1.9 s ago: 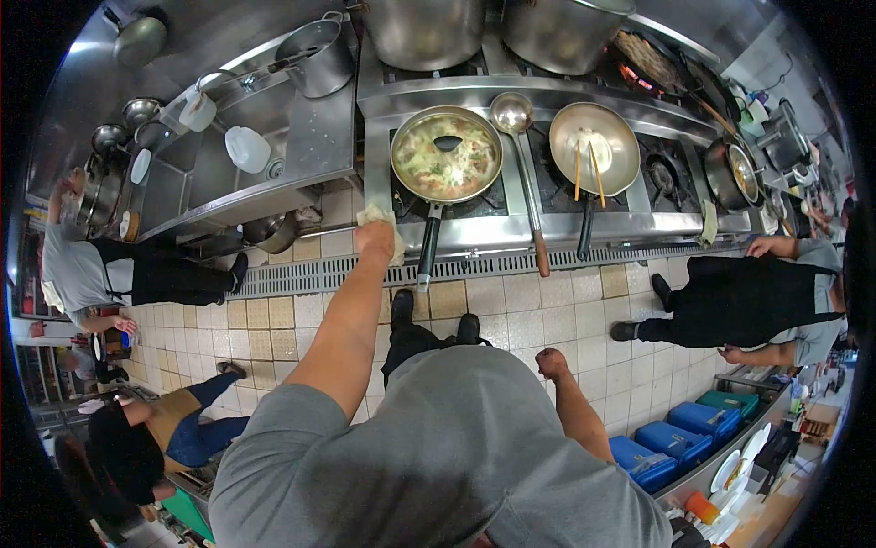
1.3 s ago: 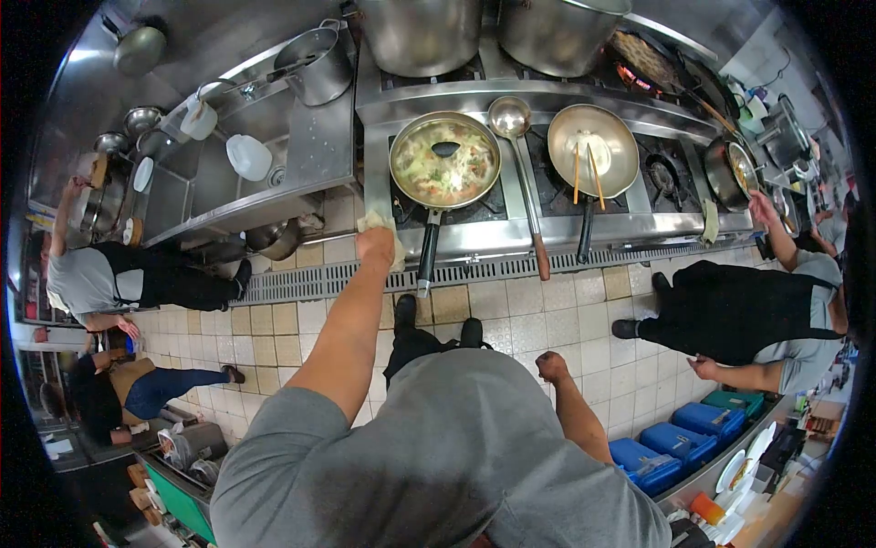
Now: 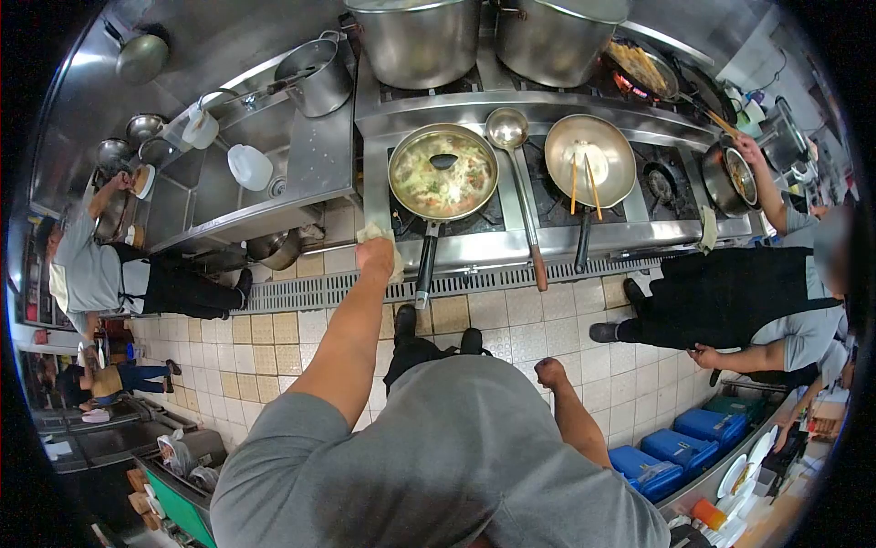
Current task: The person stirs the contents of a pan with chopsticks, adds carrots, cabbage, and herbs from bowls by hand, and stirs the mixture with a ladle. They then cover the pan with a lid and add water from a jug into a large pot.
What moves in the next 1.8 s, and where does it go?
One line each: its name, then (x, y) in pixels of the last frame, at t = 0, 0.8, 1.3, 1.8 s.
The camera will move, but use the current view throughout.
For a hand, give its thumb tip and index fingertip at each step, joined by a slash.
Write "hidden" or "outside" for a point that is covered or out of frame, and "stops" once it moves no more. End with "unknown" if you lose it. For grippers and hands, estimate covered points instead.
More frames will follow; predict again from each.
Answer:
left hand: (383, 251)/(382, 250) (383, 253)/(383, 250) (382, 252)/(381, 250) (389, 282)/(372, 246)

